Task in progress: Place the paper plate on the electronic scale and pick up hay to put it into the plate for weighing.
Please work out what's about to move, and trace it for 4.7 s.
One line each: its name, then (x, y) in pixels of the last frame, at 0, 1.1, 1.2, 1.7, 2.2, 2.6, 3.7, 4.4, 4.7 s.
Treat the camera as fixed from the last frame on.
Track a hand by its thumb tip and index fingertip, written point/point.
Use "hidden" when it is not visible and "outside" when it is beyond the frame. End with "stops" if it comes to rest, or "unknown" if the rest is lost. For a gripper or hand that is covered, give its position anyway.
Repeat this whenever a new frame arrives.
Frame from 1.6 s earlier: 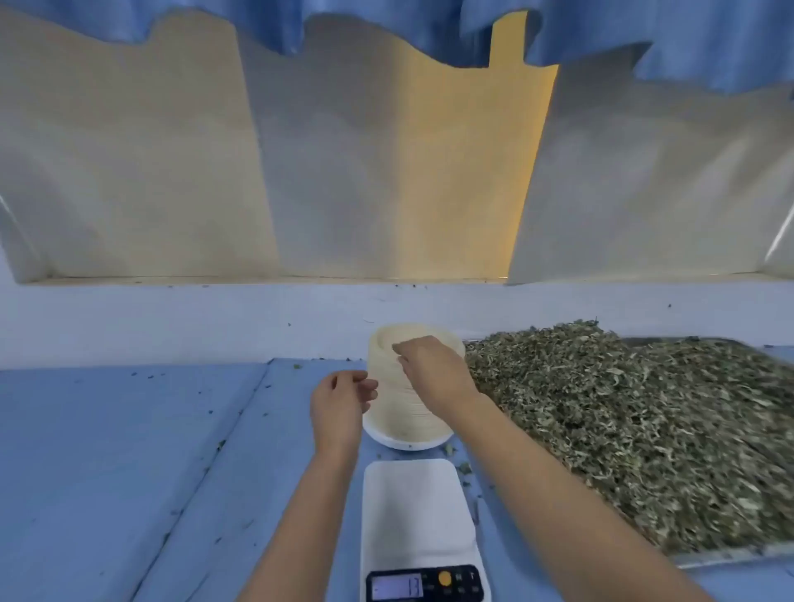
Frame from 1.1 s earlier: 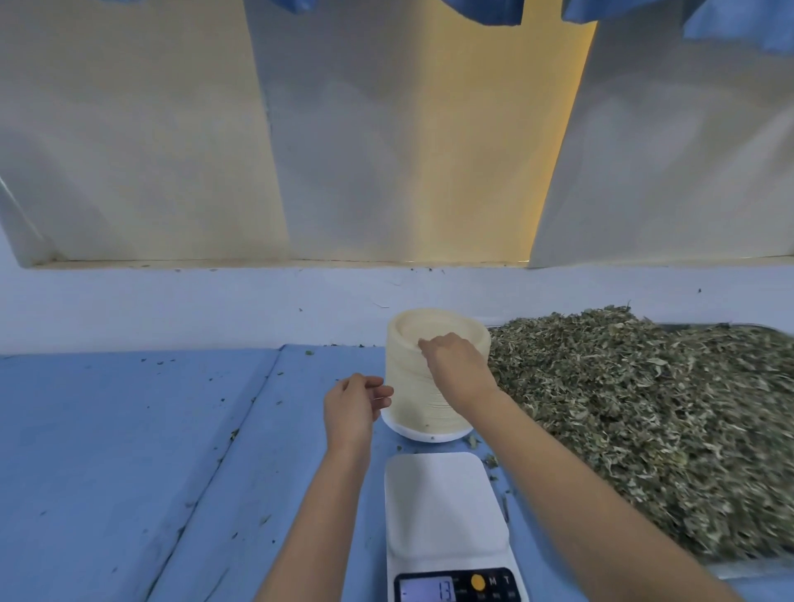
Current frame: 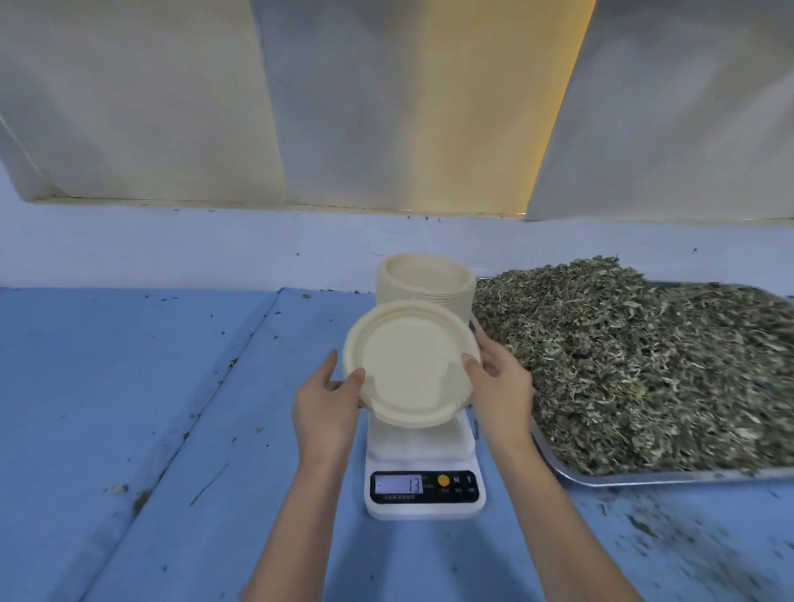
beige paper plate: (412, 362) (418, 412) stops
handful of dried green hay: hidden hidden hidden hidden (576, 358) (591, 346) (422, 377) (423, 392) (423, 385)
left hand: (354, 368)/(341, 350) (336, 386)/(353, 375) (369, 381)/(396, 377) (524, 416)/(556, 424) (503, 394)/(529, 394) (501, 404)/(528, 402) (352, 375)/(374, 366) (353, 376)/(375, 368) (359, 376)/(381, 368)
right hand: (468, 354)/(472, 327) (508, 368)/(499, 351) (534, 363)/(531, 337) (547, 387)/(552, 370) (564, 346)/(565, 342) (584, 330)/(583, 327) (424, 358)/(420, 342) (434, 351)/(428, 337) (436, 357)/(434, 324)

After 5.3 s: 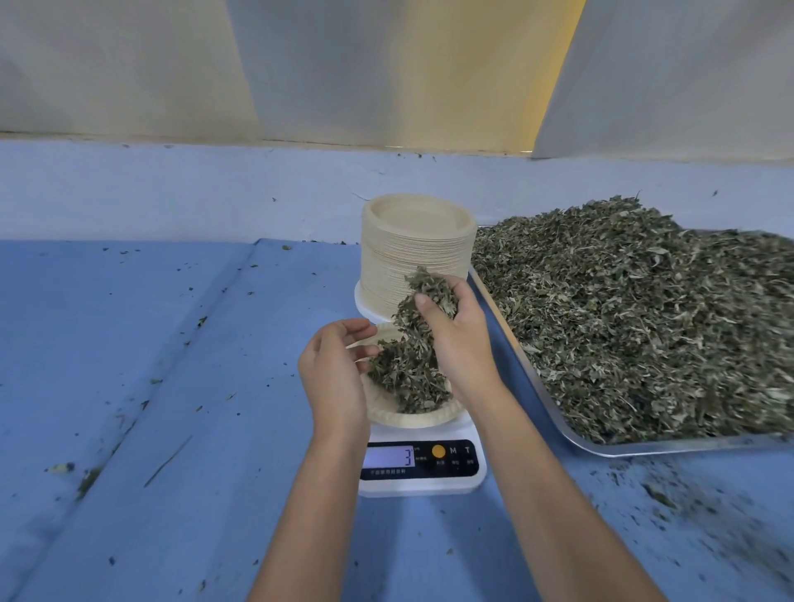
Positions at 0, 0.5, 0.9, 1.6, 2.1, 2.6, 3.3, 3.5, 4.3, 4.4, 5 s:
handful of dried green hay: (416, 348) (414, 342) (403, 323) (397, 320) (406, 378) stops
left hand: (341, 333)/(366, 323) (341, 331)/(366, 314) (363, 292)/(362, 270) (380, 324)/(380, 303) (335, 308)/(340, 283) (346, 305)/(350, 289) (332, 309)/(335, 293) (336, 309)/(337, 293) (348, 319)/(357, 301) (351, 320)/(356, 300) (343, 316)/(343, 299)
right hand: (417, 292)/(424, 272) (443, 281)/(448, 258) (414, 284)/(417, 256) (419, 282)/(411, 268) (420, 291)/(411, 287) (403, 294)/(393, 321) (424, 293)/(400, 293) (416, 318)/(394, 305) (350, 344)/(348, 305) (358, 340)/(352, 315) (411, 308)/(415, 301)

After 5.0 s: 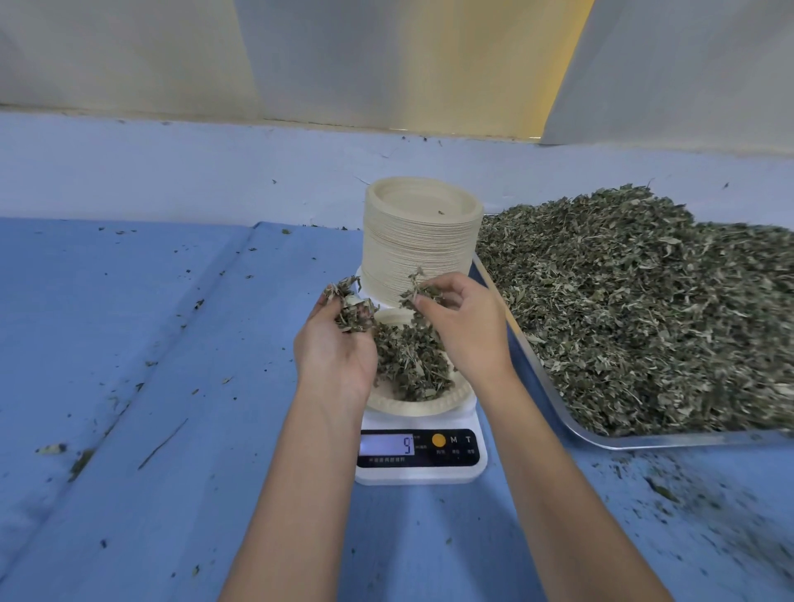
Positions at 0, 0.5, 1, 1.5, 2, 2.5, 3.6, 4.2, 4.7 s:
left hand: (344, 301)/(343, 283) (343, 297)/(342, 280) (345, 296)/(343, 279) (348, 296)/(350, 280) (373, 296)/(379, 282) (350, 307)/(349, 293) (346, 303)/(345, 289) (377, 292)/(381, 275) (547, 300)/(551, 285)
right hand: (414, 293)/(418, 287) (414, 287)/(409, 321) (410, 283)/(389, 280) (387, 298)/(383, 270) (378, 303)/(372, 292) (417, 282)/(417, 268) (428, 272)/(406, 292) (391, 285)/(383, 279) (570, 296)/(558, 283)

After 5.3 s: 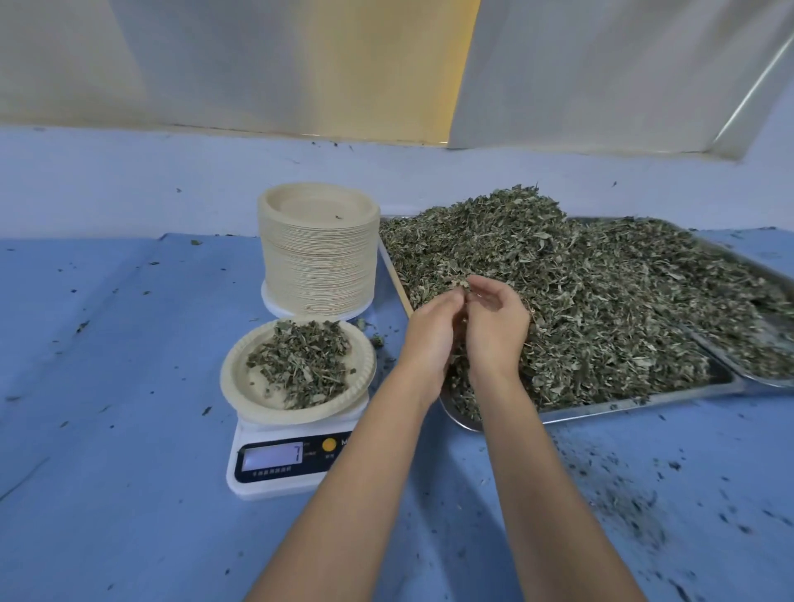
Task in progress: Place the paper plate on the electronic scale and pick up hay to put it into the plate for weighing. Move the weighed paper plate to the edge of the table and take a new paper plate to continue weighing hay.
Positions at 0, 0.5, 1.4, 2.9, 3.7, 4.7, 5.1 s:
beige paper plate: (299, 370) (299, 370) (297, 360) (208, 268) (226, 241) stops
handful of dried green hay: (303, 361) (303, 361) (296, 354) (210, 265) (227, 236) stops
left hand: (461, 298)/(474, 292) (303, 275)/(319, 236) (227, 337)/(222, 316) (197, 296)/(206, 282) (199, 253)/(214, 244) (202, 223)/(216, 212) (226, 236)/(239, 218)
right hand: (471, 304)/(468, 279) (388, 294)/(381, 281) (356, 343)/(352, 304) (213, 256)/(191, 254) (203, 254)/(195, 262) (254, 182)/(249, 183) (307, 216)/(303, 219)

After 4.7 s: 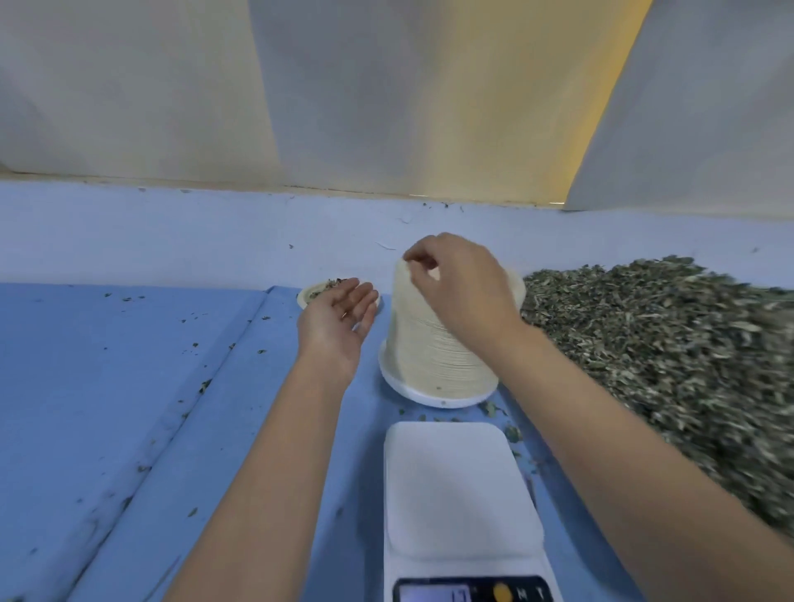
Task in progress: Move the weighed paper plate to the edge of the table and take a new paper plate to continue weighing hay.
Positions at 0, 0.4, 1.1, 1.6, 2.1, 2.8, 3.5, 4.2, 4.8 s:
beige paper plate: (459, 278) (457, 274) (456, 268) (465, 295) (466, 472) (461, 484) stops
handful of dried green hay: hidden hidden hidden hidden hidden hidden hidden (681, 432) (661, 422)
left hand: (344, 293)/(361, 283) (377, 311)/(395, 294) (389, 316)/(401, 302) (406, 307)/(401, 318) (376, 432)/(380, 482) (335, 426)/(350, 454) (556, 441)/(603, 467) (594, 486)/(648, 518) (603, 405)/(637, 406)
right hand: (415, 257)/(405, 256) (462, 292)/(448, 293) (471, 287)/(444, 261) (505, 308)/(516, 264) (554, 434)/(524, 459) (572, 431)/(538, 426) (626, 470)/(614, 440) (685, 428)/(663, 412) (684, 417)/(656, 395)

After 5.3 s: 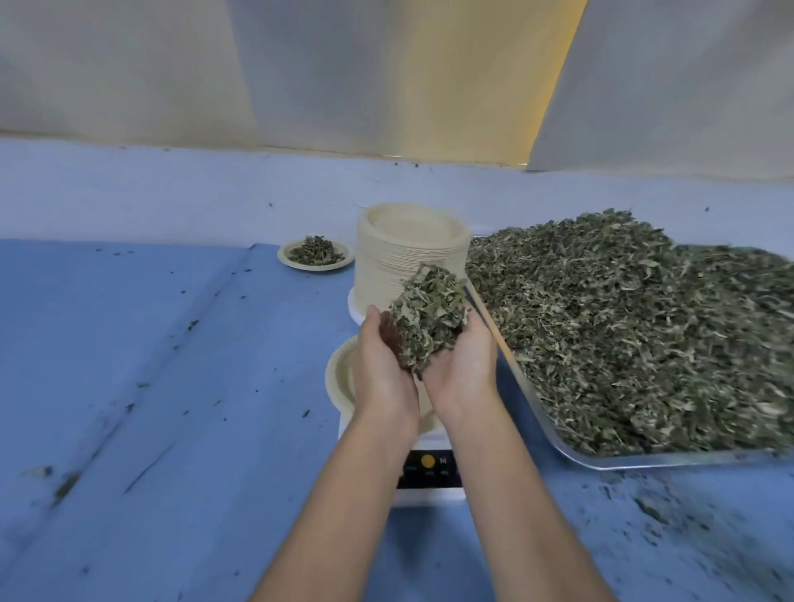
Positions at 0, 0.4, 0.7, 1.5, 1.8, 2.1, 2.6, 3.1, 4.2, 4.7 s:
handful of dried green hay: (428, 315) (403, 342) (402, 358) (403, 361) (412, 351) (416, 346) (403, 362) (409, 356) (410, 358) (418, 334)
left hand: (379, 305)/(409, 300) (324, 292)/(335, 286) (322, 299)/(343, 293) (320, 299)/(347, 296) (321, 299)/(350, 294) (323, 300)/(352, 294) (325, 299)/(362, 297) (323, 300)/(363, 298) (327, 302)/(369, 300) (379, 292)/(404, 280)
right hand: (443, 298)/(423, 284) (412, 321)/(394, 312) (389, 347)/(393, 317) (416, 313)/(398, 302) (434, 301)/(425, 280) (436, 300)/(431, 278) (414, 327)/(393, 308) (422, 312)/(405, 290) (420, 290)/(404, 267) (426, 282)/(416, 261)

